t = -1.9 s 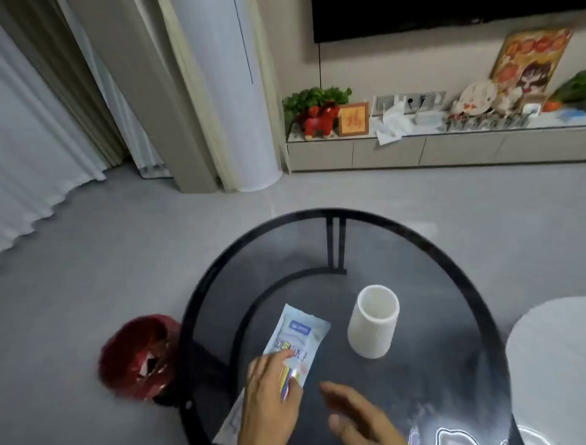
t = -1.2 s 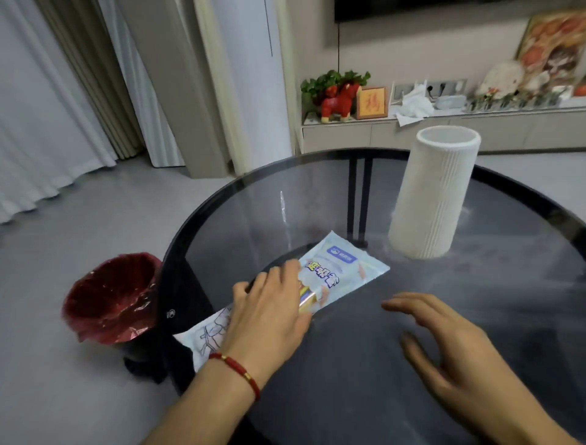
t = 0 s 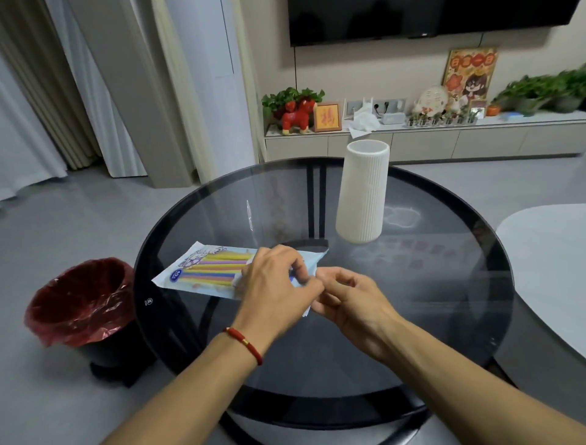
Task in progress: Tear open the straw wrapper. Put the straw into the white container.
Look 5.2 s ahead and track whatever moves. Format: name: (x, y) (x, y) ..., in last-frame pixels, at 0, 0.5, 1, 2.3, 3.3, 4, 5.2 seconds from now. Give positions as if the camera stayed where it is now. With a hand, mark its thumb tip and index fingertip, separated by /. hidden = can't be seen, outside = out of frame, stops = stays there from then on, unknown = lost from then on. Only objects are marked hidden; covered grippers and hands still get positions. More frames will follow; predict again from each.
light blue straw packet: (236, 273) (235, 280) (249, 278) (244, 288) (221, 297) (209, 306) (197, 315)
bunch of yellow, green and pink straws: hidden hidden hidden hidden (319, 278) (340, 270) (437, 183)
left hand: (315, 279)/(300, 285) (308, 292)/(301, 293) (310, 295)/(301, 298) (315, 333)/(322, 266) (295, 314)/(301, 259) (306, 329)/(309, 264) (320, 296)/(311, 278)
right hand: (313, 278)/(310, 281) (308, 294)/(306, 303) (313, 291)/(324, 296) (335, 295)/(358, 305) (351, 273)/(350, 268) (372, 263)/(373, 262) (376, 223)/(369, 242)

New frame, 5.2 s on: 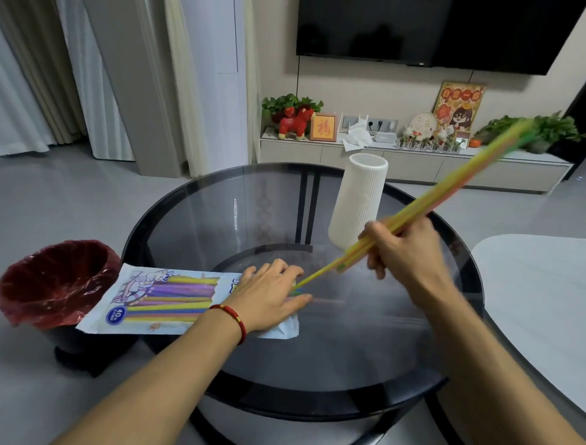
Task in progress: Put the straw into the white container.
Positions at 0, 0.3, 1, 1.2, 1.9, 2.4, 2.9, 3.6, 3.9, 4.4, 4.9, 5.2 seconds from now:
light blue straw packet: (190, 302) (194, 303) (194, 303) (196, 305) (202, 307) (200, 308) (202, 307) (200, 308) (202, 304) (217, 293) (211, 295) (206, 295)
bunch of yellow, green and pink straws: (430, 200) (409, 154) (371, 225) (381, 224) (479, 167) (432, 99) (402, 125) (382, 150) stops
left hand: (312, 294)/(303, 277) (311, 298)/(305, 280) (312, 297)/(303, 283) (312, 293)/(305, 281) (315, 285)/(308, 273) (313, 285)/(308, 273) (313, 285)/(307, 272) (322, 316)/(306, 264) (307, 340)/(303, 252) (313, 323)/(309, 232) (311, 316)/(304, 231) (307, 313)/(301, 235)
right hand: (372, 230)/(364, 247) (384, 210)/(388, 232) (340, 257)/(349, 269) (345, 257)/(353, 270) (393, 168)/(384, 180) (381, 145)/(370, 155) (361, 148)/(371, 149) (375, 134)/(417, 110) (350, 262)/(344, 261) (306, 288)/(317, 276) (319, 291)/(319, 269) (328, 269)/(327, 267)

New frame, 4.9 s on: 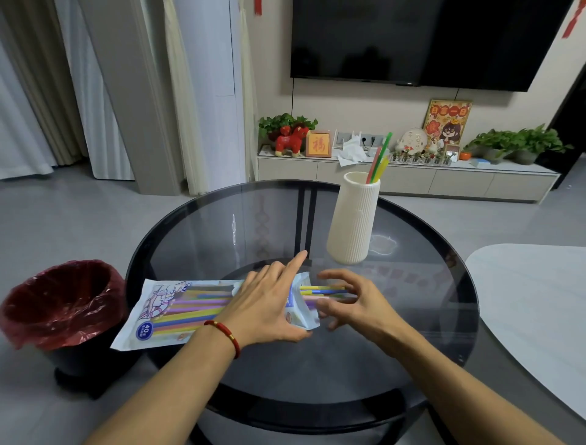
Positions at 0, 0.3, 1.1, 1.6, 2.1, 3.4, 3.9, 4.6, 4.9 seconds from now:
light blue straw packet: (215, 310) (210, 311) (191, 322) (193, 320) (190, 321) (215, 313) (214, 312) (212, 311) (220, 309)
bunch of yellow and blue straws: (316, 292) (312, 284) (329, 282) (372, 263) (377, 235) (407, 120) (367, 170) (373, 172) (373, 172)
left hand: (311, 329)/(303, 247) (307, 326)/(300, 250) (295, 304)/(286, 301) (296, 308)/(293, 304) (305, 320)/(298, 305) (324, 309)/(324, 298) (324, 307)/(320, 289) (309, 351)/(304, 273) (316, 345)/(307, 270)
right hand: (318, 304)/(318, 282) (327, 282)/(326, 280) (380, 255)/(378, 262) (348, 258)/(343, 275) (360, 253)/(363, 258) (372, 149)/(377, 157) (359, 144)/(371, 135) (317, 329)/(322, 301) (300, 316)/(314, 294)

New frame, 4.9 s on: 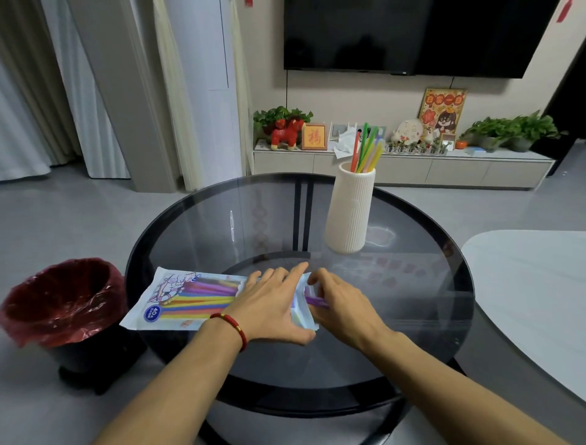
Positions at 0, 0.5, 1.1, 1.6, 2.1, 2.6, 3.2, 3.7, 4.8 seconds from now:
light blue straw packet: (220, 300) (211, 300) (204, 304) (194, 311) (197, 315) (197, 314) (198, 316) (221, 308) (220, 307)
bunch of mostly purple straws: (314, 300) (322, 300) (333, 293) (353, 269) (394, 252) (372, 212) (377, 238) (461, 168) (360, 156)
left hand: (315, 332)/(306, 260) (306, 324)/(297, 261) (295, 327)/(301, 285) (309, 282)/(300, 286) (313, 308)/(307, 286) (311, 312)/(305, 284) (315, 311)/(308, 283) (325, 281)/(326, 265) (313, 279)/(312, 257)
right hand: (299, 305)/(312, 284) (324, 305)/(330, 295) (341, 292)/(356, 291) (355, 269)/(379, 295) (363, 254)/(360, 262) (349, 241)/(356, 258) (344, 270)/(353, 281) (380, 174)/(375, 186) (364, 112)/(369, 122)

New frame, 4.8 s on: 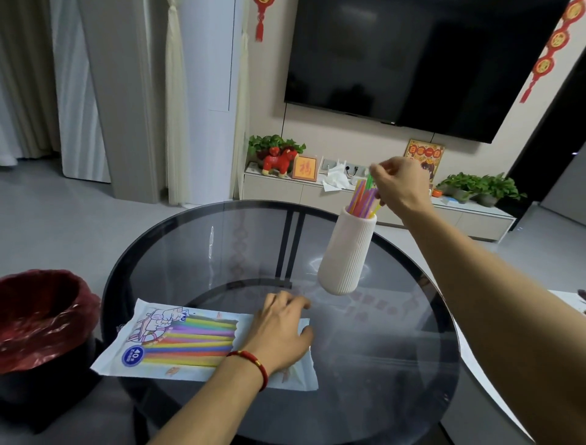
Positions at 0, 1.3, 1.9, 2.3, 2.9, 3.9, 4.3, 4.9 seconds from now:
light blue straw packet: (209, 344) (217, 311) (201, 329) (199, 330) (189, 333) (190, 341) (201, 336) (202, 333)
bunch of yellow, purple and teal straws: hidden (314, 347) (312, 329) (320, 326) (340, 314) (382, 278) (425, 264) (426, 168)
left hand: (310, 322)/(310, 297) (274, 360)/(316, 295) (246, 364)/(284, 297) (314, 334)/(306, 309) (298, 328)/(288, 330) (302, 348)/(296, 348) (313, 333)/(308, 328) (309, 317)/(308, 303)
right hand: (374, 164)/(375, 172) (322, 336)/(310, 347) (348, 322)/(347, 324) (360, 318)/(355, 317) (397, 291)/(349, 306) (360, 297)/(363, 312) (378, 265)/(368, 276) (385, 187)/(376, 201)

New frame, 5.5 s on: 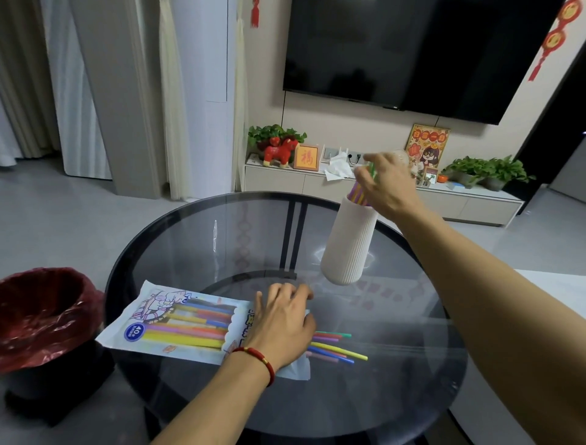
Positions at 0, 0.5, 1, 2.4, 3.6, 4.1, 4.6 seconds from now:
light blue straw packet: (206, 327) (207, 327) (208, 329) (185, 327) (176, 336) (193, 328) (195, 328)
bunch of red, blue and green mixed straws: (333, 349) (333, 349) (333, 349) (337, 327) (379, 277) (401, 279) (462, 172)
left hand: (309, 311)/(311, 293) (310, 314)/(311, 294) (301, 388)/(298, 304) (296, 330)/(289, 314) (302, 338)/(292, 326) (311, 310)/(307, 312) (307, 299)/(305, 297)
right hand: (355, 168)/(365, 155) (355, 176)/(357, 160) (364, 240)/(357, 241) (375, 304)/(368, 306) (347, 283)/(358, 282) (361, 286)/(363, 292) (409, 164)/(409, 177)

